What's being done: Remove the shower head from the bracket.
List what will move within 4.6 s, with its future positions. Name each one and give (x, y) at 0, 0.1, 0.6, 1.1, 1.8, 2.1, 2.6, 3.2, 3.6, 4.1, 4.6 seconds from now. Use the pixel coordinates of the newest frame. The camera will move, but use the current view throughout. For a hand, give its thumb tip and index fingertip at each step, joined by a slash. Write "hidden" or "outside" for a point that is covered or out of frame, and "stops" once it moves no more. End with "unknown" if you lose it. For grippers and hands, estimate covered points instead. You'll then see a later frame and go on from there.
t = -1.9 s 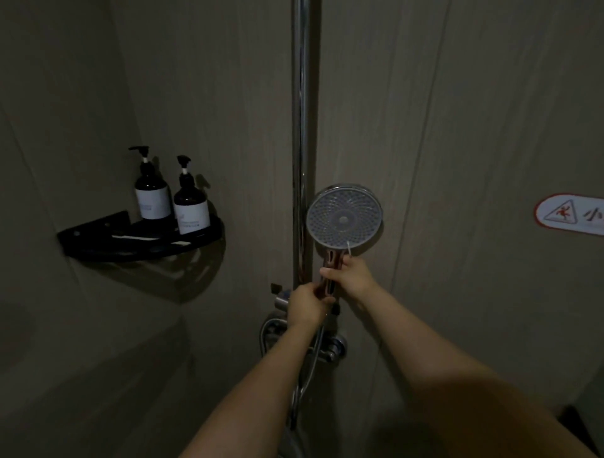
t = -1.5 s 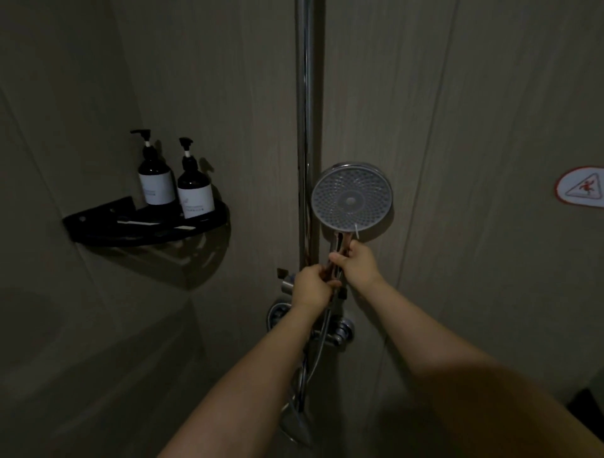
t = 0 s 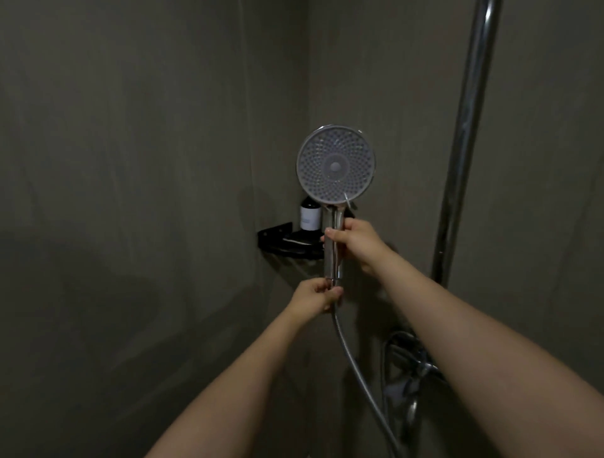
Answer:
round chrome shower head: (335, 179) (325, 176) (347, 181) (342, 188) (365, 182) (365, 181) (360, 184) (369, 194) (367, 193) (372, 197) (371, 198)
flexible metal shower hose: (364, 388) (334, 386) (304, 384) (341, 381) (327, 387) (333, 390) (343, 391) (321, 396) (333, 401) (329, 401) (324, 402)
left hand: (339, 290)/(344, 291) (323, 285)/(328, 286) (314, 279)/(324, 286) (333, 287)/(343, 293) (337, 280)/(344, 285) (338, 278)/(344, 285) (334, 276)/(346, 287) (324, 278)/(338, 291) (322, 275)/(340, 291) (335, 283)/(339, 291) (323, 277)/(339, 294)
right hand: (324, 231)/(327, 231) (311, 225)/(312, 226) (327, 220)/(321, 222) (334, 226)/(328, 230) (346, 222)/(343, 224) (345, 220)/(342, 223) (343, 223)/(341, 225) (345, 230)/(340, 233) stops

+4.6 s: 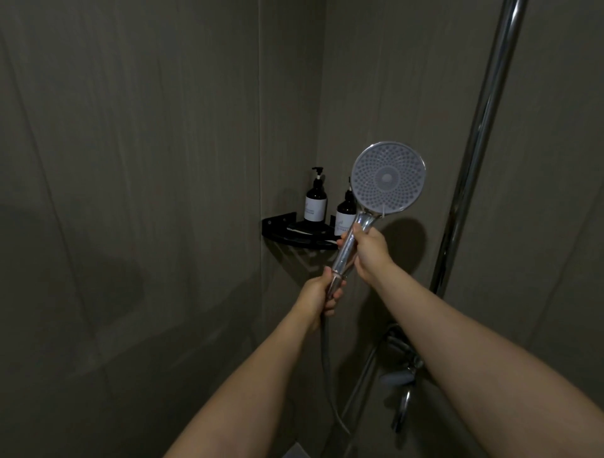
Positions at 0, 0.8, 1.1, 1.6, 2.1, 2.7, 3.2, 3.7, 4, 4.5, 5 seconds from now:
round chrome shower head: (382, 191) (385, 191) (386, 193) (386, 194) (399, 185) (390, 181) (365, 181) (389, 181) (415, 182) (507, 191) (526, 188)
flexible metal shower hose: (328, 387) (330, 389) (329, 390) (335, 390) (326, 386) (331, 387) (326, 384) (339, 386) (361, 392) (426, 381) (424, 397)
left hand: (330, 267)/(346, 284) (336, 272)/(345, 280) (336, 272)/(346, 281) (334, 269)/(345, 281) (331, 279)/(336, 288) (333, 286)/(338, 279) (331, 283)/(338, 285) (343, 288)/(348, 286) (382, 300)/(386, 298) (473, 317)/(473, 311) (518, 349)/(519, 341)
right hand: (355, 225)/(347, 226) (358, 226)/(351, 225) (358, 227)/(349, 228) (358, 228)/(350, 228) (368, 218)/(361, 218) (362, 216)/(360, 218) (351, 223)/(350, 222) (365, 220)/(366, 219) (396, 222)/(396, 222) (476, 235)/(479, 236) (495, 230)/(496, 228)

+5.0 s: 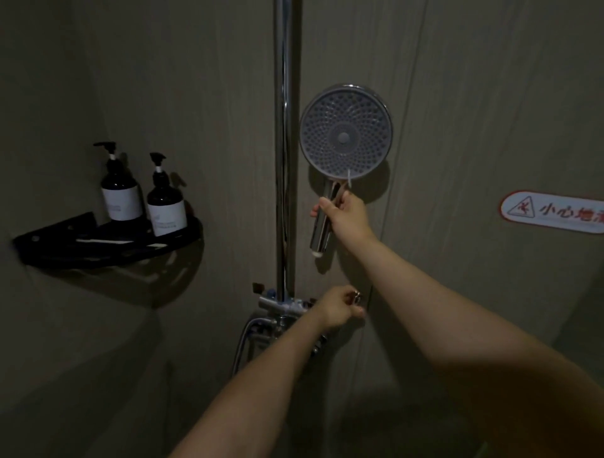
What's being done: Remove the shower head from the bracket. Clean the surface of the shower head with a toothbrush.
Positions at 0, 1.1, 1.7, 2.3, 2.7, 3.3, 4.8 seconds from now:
round chrome shower head: (342, 150) (332, 159) (338, 165) (291, 158) (163, 172) outside outside
flexible metal shower hose: (291, 392) (278, 395) (280, 397) (233, 397) (233, 397) hidden hidden
white toothbrush: (104, 241) (104, 241) (104, 241) (104, 241) (104, 241) hidden outside
left hand: (360, 312)/(361, 303) (305, 304)/(306, 297) (313, 304)/(305, 298) (234, 261)/(241, 256) (169, 241)/(168, 219) (8, 271)/(7, 270) (8, 279)/outside
right hand: (323, 200)/(322, 198) (311, 207)/(311, 205) (316, 210)/(316, 207) (272, 206)/(273, 207) (155, 218)/(157, 211) outside (7, 196)/(22, 208)

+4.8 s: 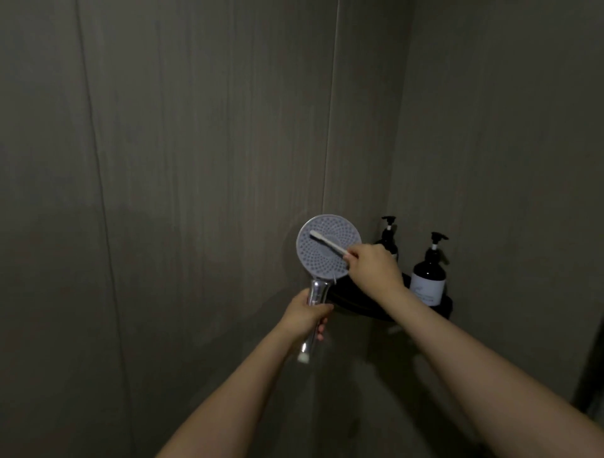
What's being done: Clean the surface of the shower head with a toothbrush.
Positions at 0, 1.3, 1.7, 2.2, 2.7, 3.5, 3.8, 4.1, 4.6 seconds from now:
round chrome shower head: (327, 258) (331, 272) (332, 282) (327, 282) (340, 286) (335, 277) (336, 278) (346, 285) (350, 298)
white toothbrush: (335, 247) (355, 258) (357, 259) (373, 270) (351, 281) (381, 273) (383, 282) (381, 277) (370, 281)
left hand: (330, 307)/(325, 300) (325, 325)/(318, 317) (320, 335)/(316, 327) (319, 336)/(315, 326) (326, 340)/(323, 330) (326, 332)/(324, 321) (330, 336)/(327, 326) (334, 341)/(331, 332) (333, 350)/(330, 338)
right hand: (348, 252)/(349, 261) (366, 266)/(368, 276) (370, 268)/(370, 281) (387, 282)/(387, 296) (367, 290)/(365, 292) (397, 289)/(397, 292) (398, 295)/(396, 296) (397, 289)/(397, 293) (387, 291)/(387, 298)

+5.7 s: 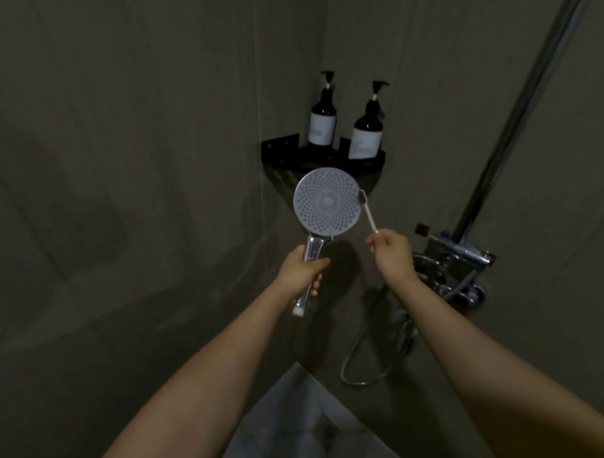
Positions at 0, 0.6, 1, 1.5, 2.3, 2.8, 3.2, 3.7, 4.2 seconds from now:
round chrome shower head: (325, 213) (352, 295) (359, 305) (364, 307) (362, 314) (359, 317) (358, 320) (353, 318) (338, 277)
white toothbrush: (371, 220) (431, 317) (420, 321) (422, 321) (428, 344) (427, 356) (426, 366) (426, 377) (390, 311)
left hand: (327, 260)/(320, 256) (362, 333)/(359, 335) (367, 340)/(364, 342) (373, 343)/(370, 344) (370, 349)/(366, 351) (366, 352)/(362, 355) (364, 356)/(361, 357) (362, 354)/(358, 356) (348, 313)/(343, 316)
right hand: (377, 236)/(365, 243) (414, 329)/(402, 332) (409, 313)/(409, 304) (411, 311)/(408, 305) (414, 333)/(407, 326) unknown

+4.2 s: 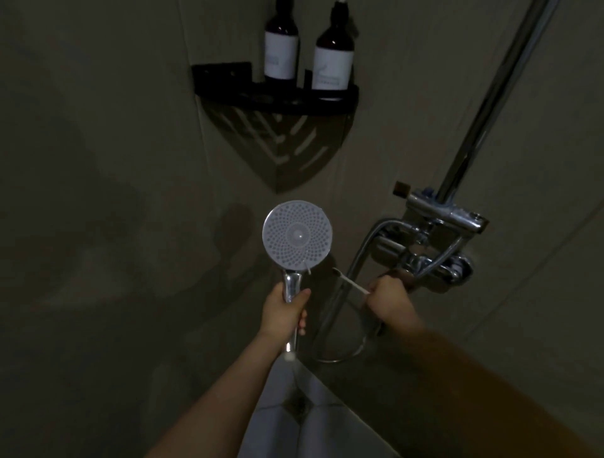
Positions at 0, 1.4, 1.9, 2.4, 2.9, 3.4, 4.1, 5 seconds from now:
round chrome shower head: (296, 247) (309, 132) (305, 76) (300, 50) (302, 94) (316, 88) (329, 95) (333, 94)
white toothbrush: (361, 288) (348, 94) (333, 43) (318, 72) (322, 115) (386, 118) (381, 112) (386, 95)
chrome faucet lever: (400, 278) (392, 286) stops
left hand: (308, 291)/(301, 294) (306, 198)/(295, 193) (291, 146)/(294, 160) (288, 128)/(289, 144) (283, 165)/(281, 184) (302, 162)/(300, 181) (314, 165)/(315, 185) (313, 165)/(309, 185)
right hand: (370, 293)/(366, 294) (363, 107)/(355, 129) (348, 60)/(344, 93) (343, 86)/(347, 114) (349, 122)/(353, 149) (405, 127)/(400, 157) (406, 123)/(400, 151) (403, 114)/(394, 142)

